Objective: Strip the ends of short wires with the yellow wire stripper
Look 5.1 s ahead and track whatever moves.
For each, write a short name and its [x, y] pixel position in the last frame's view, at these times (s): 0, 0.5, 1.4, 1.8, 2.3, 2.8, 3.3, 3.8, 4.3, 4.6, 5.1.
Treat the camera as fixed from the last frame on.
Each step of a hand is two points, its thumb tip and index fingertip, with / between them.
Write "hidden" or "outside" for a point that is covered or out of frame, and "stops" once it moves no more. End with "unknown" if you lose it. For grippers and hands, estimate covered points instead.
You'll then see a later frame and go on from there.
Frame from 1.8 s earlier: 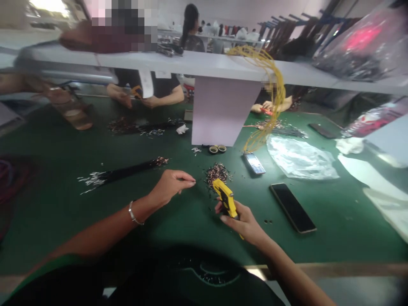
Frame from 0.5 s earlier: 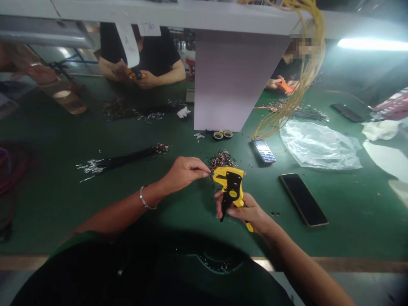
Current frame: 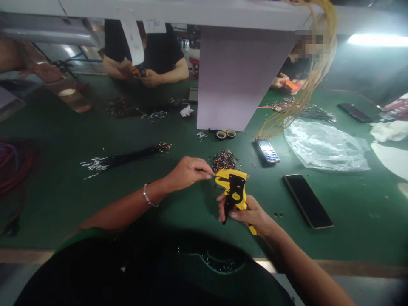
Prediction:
yellow wire stripper: [235, 190] [234, 191] [233, 195] [233, 195] [233, 192] [232, 193] [237, 187] [254, 180] [250, 179] [249, 181] [249, 178]
left hand: [212, 176]/[213, 178] [212, 178]/[213, 179] [210, 180]/[213, 181] [210, 180]/[213, 181] [209, 173]/[212, 173] [210, 172]/[212, 172] [211, 172]/[211, 172] [208, 170]/[210, 170] [210, 173]/[210, 173] [208, 175]/[211, 178] [211, 180]/[213, 184]
right hand: [231, 215]/[220, 201] [231, 217]/[220, 203] [227, 217]/[222, 209] [226, 216]/[225, 213] [224, 210]/[228, 208] [223, 211]/[227, 207] [226, 206]/[228, 202] [240, 192]/[243, 185] [249, 187]/[254, 185] [249, 188]/[254, 185] [228, 184]/[228, 189]

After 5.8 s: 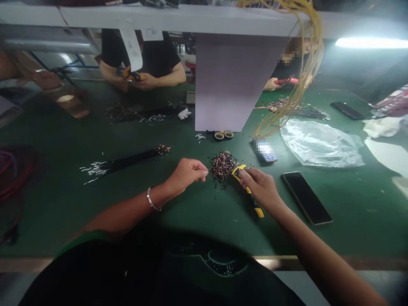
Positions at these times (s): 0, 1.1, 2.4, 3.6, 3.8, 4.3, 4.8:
yellow wire stripper: [247, 183] [262, 181] [226, 175] [231, 174] [230, 174] stops
short black wire: [207, 171] [205, 169] [202, 165] [215, 178] stops
left hand: [207, 173]/[207, 175] [207, 170]/[206, 171] [201, 166]/[202, 170] [213, 178]/[214, 185] [215, 179]/[217, 185] stops
right hand: [241, 172]/[241, 182] [262, 192]/[256, 180] [223, 200]/[214, 183] [224, 198]/[217, 186] [222, 197]/[216, 191] [222, 194]/[220, 193] [223, 192]/[223, 191]

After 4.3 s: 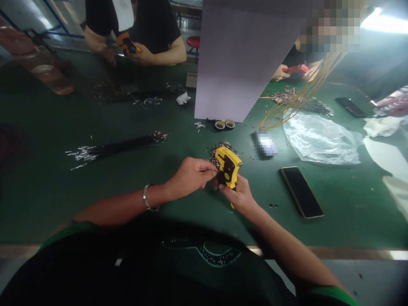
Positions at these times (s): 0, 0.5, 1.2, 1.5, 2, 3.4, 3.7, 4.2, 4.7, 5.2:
short black wire: [215, 172] [216, 171] [215, 172] [215, 171] [215, 170] [211, 157] [210, 158] [209, 158] [207, 156] [207, 155]
left hand: [214, 172]/[218, 179] [214, 172]/[218, 178] [216, 174]/[215, 180] [214, 173]/[212, 181] [215, 171]/[216, 175] [208, 159]/[211, 159] [208, 160]/[211, 160] [206, 160]/[210, 160] [205, 158]/[208, 158] [206, 157]/[208, 157]
right hand: [219, 186]/[218, 185] [221, 184]/[221, 183] [221, 185]/[225, 186] [222, 185]/[225, 184] [221, 183]/[226, 186] [223, 195]/[219, 187] stops

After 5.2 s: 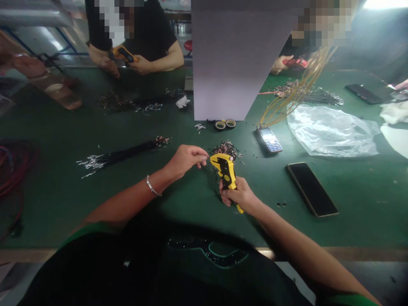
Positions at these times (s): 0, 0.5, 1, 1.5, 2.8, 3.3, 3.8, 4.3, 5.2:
yellow wire stripper: [227, 173] [232, 170] [242, 161] [244, 161] [242, 162] [243, 161] [236, 164] stops
short black wire: [207, 156] [208, 156] [207, 162] [215, 173] [203, 163] [208, 161] [210, 156] [211, 152] [214, 152]
left hand: [206, 158]/[208, 158] [207, 157]/[207, 158] [211, 163]/[214, 165] [219, 173]/[221, 176] [209, 161]/[211, 165] [209, 160]/[208, 164] [209, 157]/[209, 161] [210, 155]/[211, 157] [212, 154]/[214, 155]
right hand: [223, 194]/[222, 188] [224, 191]/[223, 184] [231, 185]/[227, 173] [230, 181]/[230, 176] [230, 182]/[230, 173] [234, 182]/[232, 172] [230, 186]/[228, 175] [233, 193]/[226, 180] [232, 192]/[225, 182]

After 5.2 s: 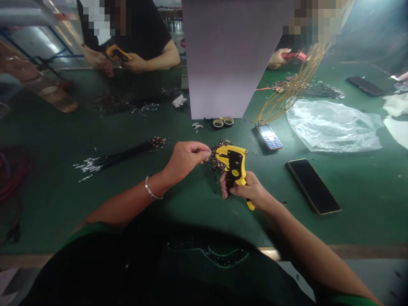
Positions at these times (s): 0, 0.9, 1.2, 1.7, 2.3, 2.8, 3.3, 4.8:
yellow wire stripper: [235, 166] [235, 168] [234, 168] [230, 167] [236, 163] [236, 164] [247, 157] [246, 157]
short black wire: [211, 152] [211, 153] [211, 153] [209, 152] [206, 149] [209, 150] [215, 159] [223, 189]
left hand: [210, 154]/[211, 155] [211, 155]/[212, 156] [211, 155]/[212, 156] [210, 154]/[211, 154] [207, 151]/[208, 150] [209, 152]/[209, 149] [216, 162]/[216, 160] [225, 187]/[222, 195]
right hand: [231, 193]/[224, 182] [228, 191]/[226, 185] [226, 190]/[226, 186] [225, 189]/[226, 184] [230, 186]/[228, 179] [230, 191]/[224, 180] [233, 181]/[231, 170] [234, 176]/[235, 170]

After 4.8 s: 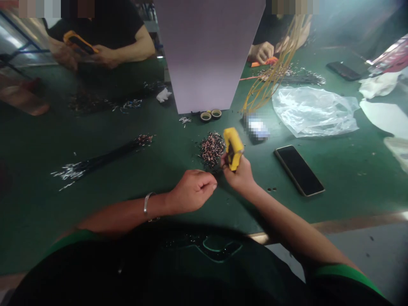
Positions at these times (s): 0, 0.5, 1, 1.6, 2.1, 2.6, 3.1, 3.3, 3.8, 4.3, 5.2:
yellow wire stripper: [234, 150] [240, 148] [238, 151] [227, 158] [225, 163] [231, 155] [236, 153] [235, 153] [232, 155] [228, 158] [223, 166]
short black wire: [212, 184] [214, 170] [217, 174] [200, 148] [202, 152] [203, 154] [213, 175] [212, 174] [210, 173] [200, 154] [200, 152]
left hand: [214, 182]/[212, 190] [213, 172]/[211, 178] [215, 176]/[215, 180] [199, 152]/[200, 151] [202, 155]/[204, 154] [202, 158]/[204, 156] [212, 178]/[213, 182] [211, 177]/[212, 182] [210, 175]/[212, 179] [201, 157]/[200, 156] [202, 155]/[201, 154]
right hand: [223, 169]/[224, 164] [222, 171]/[223, 163] [221, 173]/[222, 167] [225, 189]/[217, 179] [224, 193]/[214, 184] [224, 185]/[216, 174] [220, 176]/[221, 170] [220, 177]/[221, 170] [218, 180]/[219, 175] [221, 186]/[217, 176] [221, 196]/[212, 185]

